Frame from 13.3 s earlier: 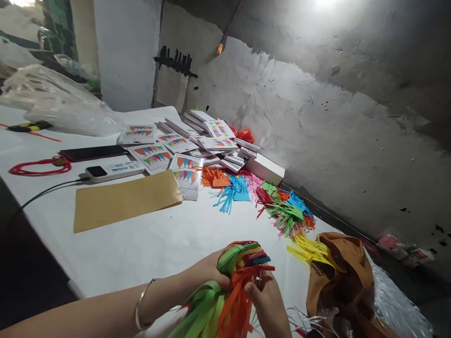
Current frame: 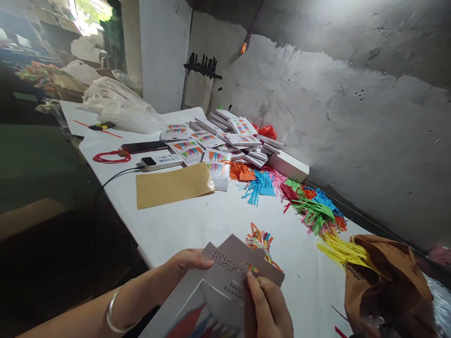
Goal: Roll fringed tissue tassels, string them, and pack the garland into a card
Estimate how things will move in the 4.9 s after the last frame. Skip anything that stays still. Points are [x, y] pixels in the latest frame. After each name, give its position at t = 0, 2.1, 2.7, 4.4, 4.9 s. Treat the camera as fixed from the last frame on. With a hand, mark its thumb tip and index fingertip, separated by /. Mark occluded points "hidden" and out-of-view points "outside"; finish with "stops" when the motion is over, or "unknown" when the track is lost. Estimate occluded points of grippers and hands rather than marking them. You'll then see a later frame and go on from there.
white printed packaging card: [215, 299] [145, 335] [180, 306] hidden [191, 331]
right hand: [252, 293]/[248, 274] [238, 283]/[234, 257] [244, 269]/[236, 259] [134, 209]/[124, 191] [249, 308]/[247, 286]

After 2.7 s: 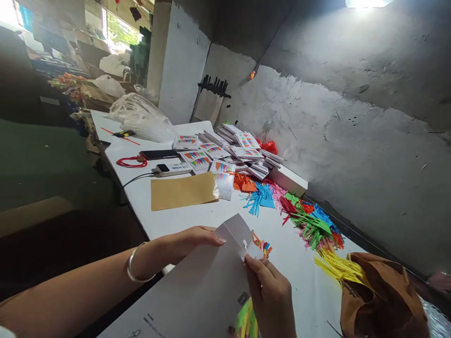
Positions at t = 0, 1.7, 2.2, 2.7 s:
white printed packaging card: [197, 291] hidden [209, 307] [200, 329]
right hand: [249, 267]/[242, 257] [165, 207]/[159, 191] [254, 297]/[254, 276] unknown

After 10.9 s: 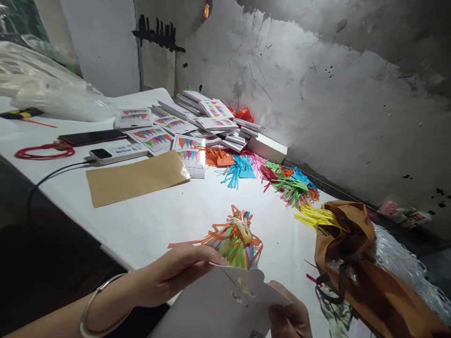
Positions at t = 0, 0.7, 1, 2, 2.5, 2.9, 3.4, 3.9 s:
white printed packaging card: [218, 310] [220, 311] [218, 315] [219, 309] [220, 306] [218, 307] [218, 308] [214, 320]
left hand: [204, 266]/[223, 266] [216, 268]/[229, 276] [219, 279]/[230, 269] [216, 277]/[233, 268] [217, 265]/[226, 280] [222, 264]/[230, 271] [224, 256]/[243, 241] [234, 262]/[246, 253]

